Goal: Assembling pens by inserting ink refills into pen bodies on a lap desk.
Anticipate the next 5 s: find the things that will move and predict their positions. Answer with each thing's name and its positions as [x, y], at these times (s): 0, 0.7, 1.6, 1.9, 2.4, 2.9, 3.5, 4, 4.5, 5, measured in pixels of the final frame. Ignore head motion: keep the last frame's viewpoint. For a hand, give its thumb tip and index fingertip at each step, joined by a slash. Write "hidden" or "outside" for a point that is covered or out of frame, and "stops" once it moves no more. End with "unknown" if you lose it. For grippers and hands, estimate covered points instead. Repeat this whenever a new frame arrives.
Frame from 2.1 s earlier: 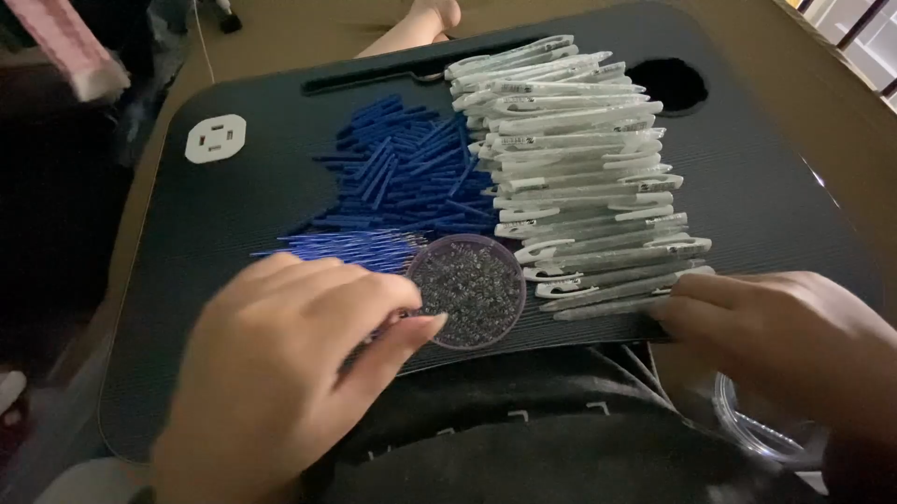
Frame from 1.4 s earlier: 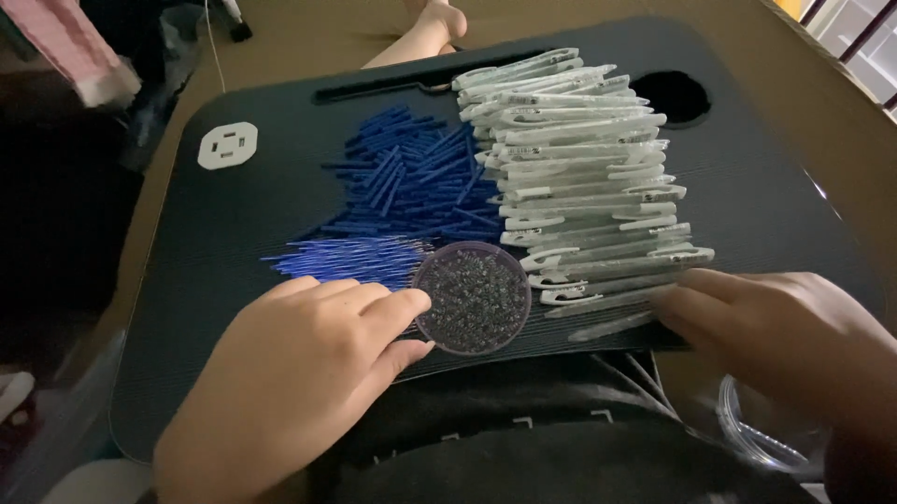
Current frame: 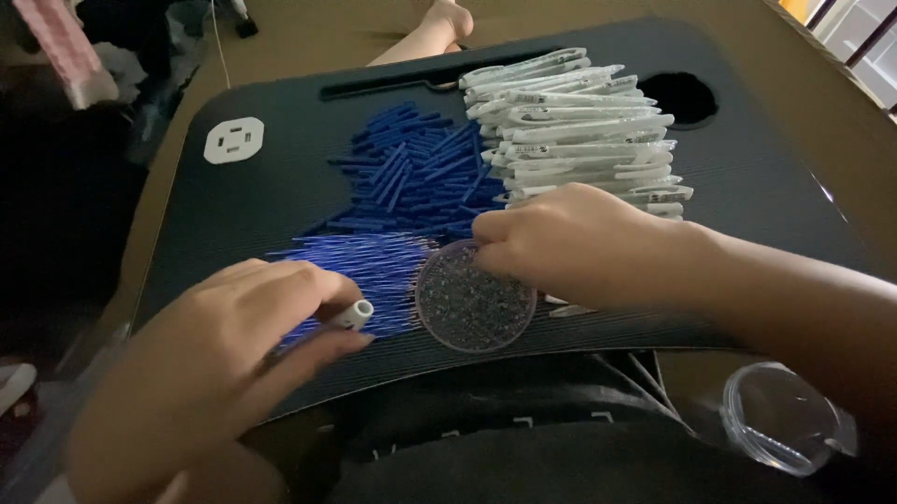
white translucent pen body: [352, 316] [377, 308] [377, 306] [379, 305] [378, 305] [382, 305] [382, 306] [388, 307] [368, 296] [348, 286]
left hand: [355, 350]/[348, 324] [386, 336]/[373, 318] [389, 338]/[374, 328] [387, 336]/[375, 320] [389, 334]/[371, 325] [393, 334]/[365, 330] [388, 334]/[370, 327] [395, 345]/[377, 322] [381, 335]/[359, 321] [358, 324]/[335, 299]
right hand: [526, 263]/[503, 265] [497, 240]/[484, 242] [495, 245]/[463, 248] [495, 261]/[469, 256] [503, 269]/[474, 267] [498, 284]/[497, 285] [488, 279]/[488, 276] [442, 277]/[454, 277] [404, 271]/[417, 269] [405, 257]/[419, 262]

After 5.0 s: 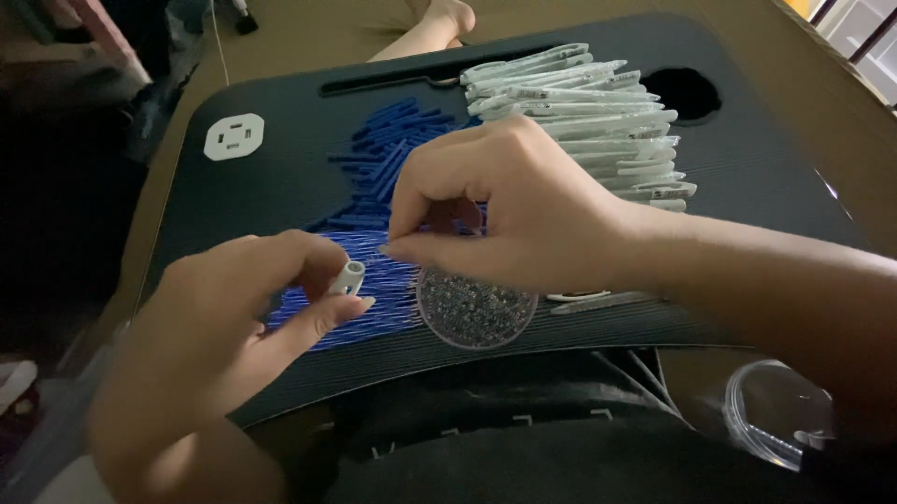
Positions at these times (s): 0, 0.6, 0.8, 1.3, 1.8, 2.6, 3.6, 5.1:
white translucent pen body: [346, 281] [266, 252] [278, 253] [278, 255] [281, 259] [280, 260] [279, 267] [516, 302]
thin blue ink refill: hidden hidden hidden [314, 186] [282, 113] hidden hidden hidden
left hand: [356, 319]/[333, 294] [289, 278]/[259, 251] [297, 284]/[270, 249] [289, 279]/[267, 248] [294, 288]/[272, 254] [306, 268]/[275, 251] [282, 265]/[280, 226] [537, 329]/[527, 272]
right hand: [403, 251]/[418, 256] [374, 236]/[366, 229] [385, 255]/[378, 250] [378, 201]/[377, 207] [288, 158]/[286, 151] [411, 201]/[388, 199] [297, 159]/[293, 140] [554, 280]/[612, 298]

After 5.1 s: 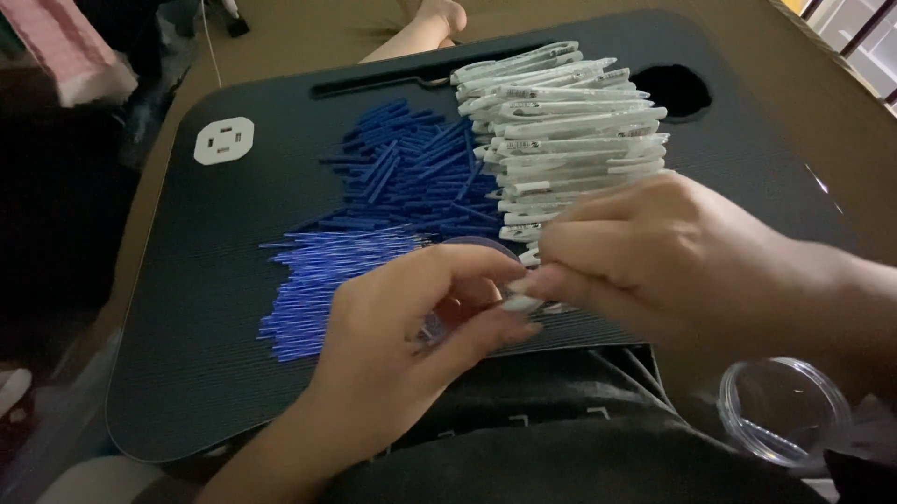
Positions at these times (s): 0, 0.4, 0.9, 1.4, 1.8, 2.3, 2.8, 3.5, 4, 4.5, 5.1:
white translucent pen body: [505, 304] [504, 325] hidden hidden hidden hidden hidden hidden hidden hidden hidden
white translucent pen body: [572, 303] [572, 303] [572, 303] [572, 303] [597, 307] [516, 326] [452, 278] [367, 266] [374, 273] [385, 272] [331, 257]
small metal spring: hidden hidden hidden hidden hidden hidden hidden hidden [460, 241] [423, 248] hidden
left hand: [524, 331]/[514, 274] [534, 366]/[502, 271] [434, 332]/[402, 241] [435, 332]/[407, 243] [417, 317]/[391, 232] [498, 325]/[521, 285] [419, 286]/[460, 273] [362, 293]/[369, 251] [369, 308]/[375, 275] [381, 313]/[381, 272] [348, 284]/[341, 242]
right hand: [542, 281]/[600, 298] [570, 300]/[649, 334] unknown

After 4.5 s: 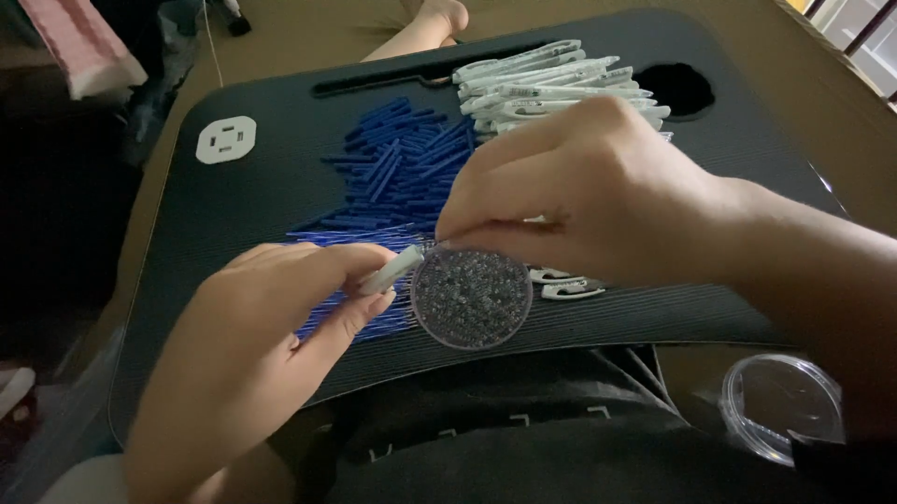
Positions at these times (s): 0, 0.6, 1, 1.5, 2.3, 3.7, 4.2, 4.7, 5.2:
white translucent pen body: [390, 272] [334, 255] [330, 252] [330, 251] [331, 249] [329, 250] [312, 241] [342, 213] [357, 261]
thin blue ink refill: hidden hidden hidden [348, 102] [296, 97] hidden hidden hidden hidden
dark blue pen plunger: hidden hidden hidden hidden hidden [334, 153] [347, 160] [388, 171] hidden
left hand: [384, 313]/[385, 271] [352, 283]/[345, 241] [341, 278]/[336, 244] [345, 270]/[338, 231] [342, 271]/[334, 228] [352, 265]/[335, 234] [314, 273]/[354, 219] [358, 240]/[332, 189] [363, 289]/[366, 237]
right hand: [467, 239]/[464, 242] [426, 192]/[411, 184] [413, 226]/[406, 223] [359, 168]/[365, 160] [336, 187]/[337, 174] [352, 109]/[346, 71] [374, 126]/[369, 108] [363, 124]/[415, 165] [379, 241]/[438, 230]

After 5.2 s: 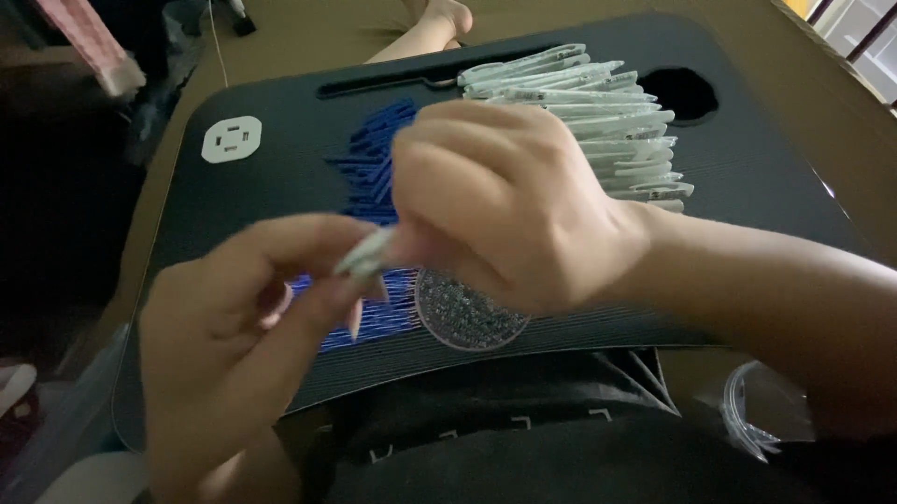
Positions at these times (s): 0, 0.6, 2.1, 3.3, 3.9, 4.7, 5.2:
white translucent pen body: [360, 259] [417, 260] hidden hidden hidden hidden hidden
white translucent pen body: [593, 289] [593, 289] [593, 289] [572, 285] [562, 288] [591, 270] [619, 266]
left hand: [365, 286]/[369, 235] [426, 296]/[423, 246] [397, 285]/[365, 207] [473, 295]/[482, 282] [484, 294]/[485, 284] [483, 296]/[486, 248] [262, 285]/[275, 258]
right hand: [383, 238]/[441, 229] [445, 226]/[491, 241] [773, 338]/[750, 307] [608, 289]/[604, 277] [606, 294]/[597, 281] [614, 291]/[613, 271] [619, 287]/[618, 264]

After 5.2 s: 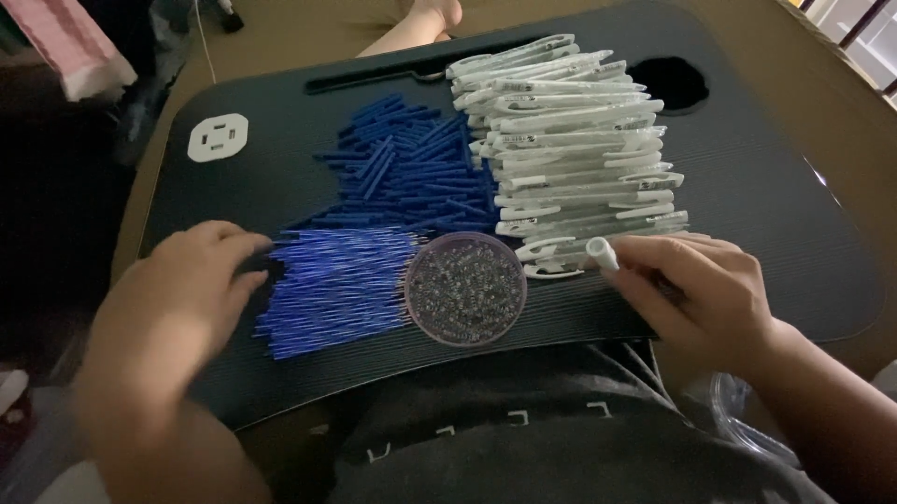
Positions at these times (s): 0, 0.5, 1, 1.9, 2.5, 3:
white translucent pen body: [604, 256] [592, 262] [585, 267] [570, 275] [549, 278] [574, 258]
thin blue ink refill: hidden hidden [351, 253] [377, 251] [444, 295] hidden
left hand: [249, 283]/[262, 256] [252, 282]/[259, 285] [277, 281]/[282, 266] [327, 295]/[326, 293] [359, 332]/[379, 311] [323, 376]/[335, 339]
right hand: [611, 277]/[609, 254] [607, 278]/[603, 257] [606, 279]/[600, 262] [603, 280]/[596, 262] [602, 277]/[587, 270] [611, 273]/[606, 257]

